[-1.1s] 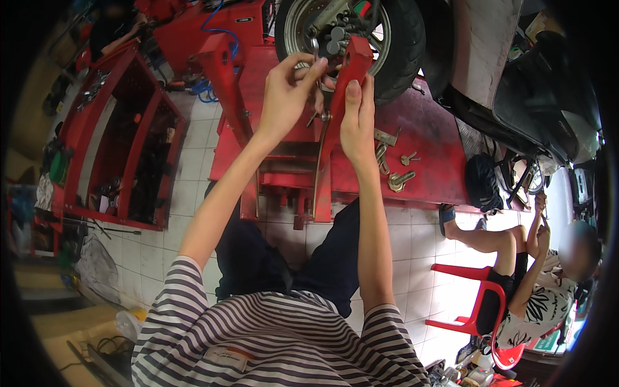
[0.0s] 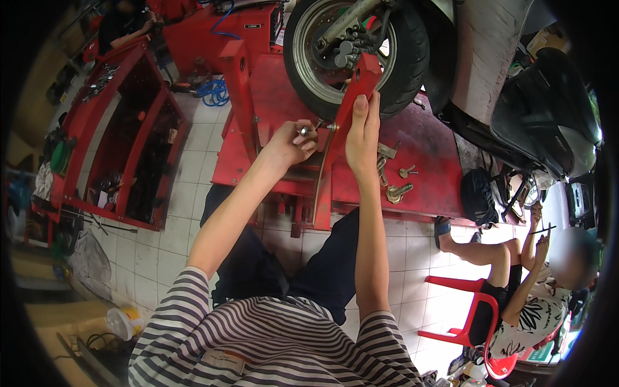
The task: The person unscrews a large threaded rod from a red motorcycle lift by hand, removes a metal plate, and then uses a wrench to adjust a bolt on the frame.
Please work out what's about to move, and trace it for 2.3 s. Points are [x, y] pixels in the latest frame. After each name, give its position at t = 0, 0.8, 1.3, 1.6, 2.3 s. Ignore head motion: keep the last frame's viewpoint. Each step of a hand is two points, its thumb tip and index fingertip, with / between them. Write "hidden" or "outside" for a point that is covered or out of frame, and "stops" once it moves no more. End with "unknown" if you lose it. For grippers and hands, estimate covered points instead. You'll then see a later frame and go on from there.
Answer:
silver combination wrench: [308, 132] [359, 193] [370, 210] [370, 189] [357, 169]
left hand: [307, 122]/[305, 120] [357, 191]/[357, 182] [358, 192]/[353, 189] [354, 181]/[354, 174] [321, 140]/[320, 126]
right hand: [364, 95]/[354, 83] [366, 206]/[356, 208] [381, 224]/[383, 219] [382, 199]/[388, 195] [367, 147]/[376, 129]

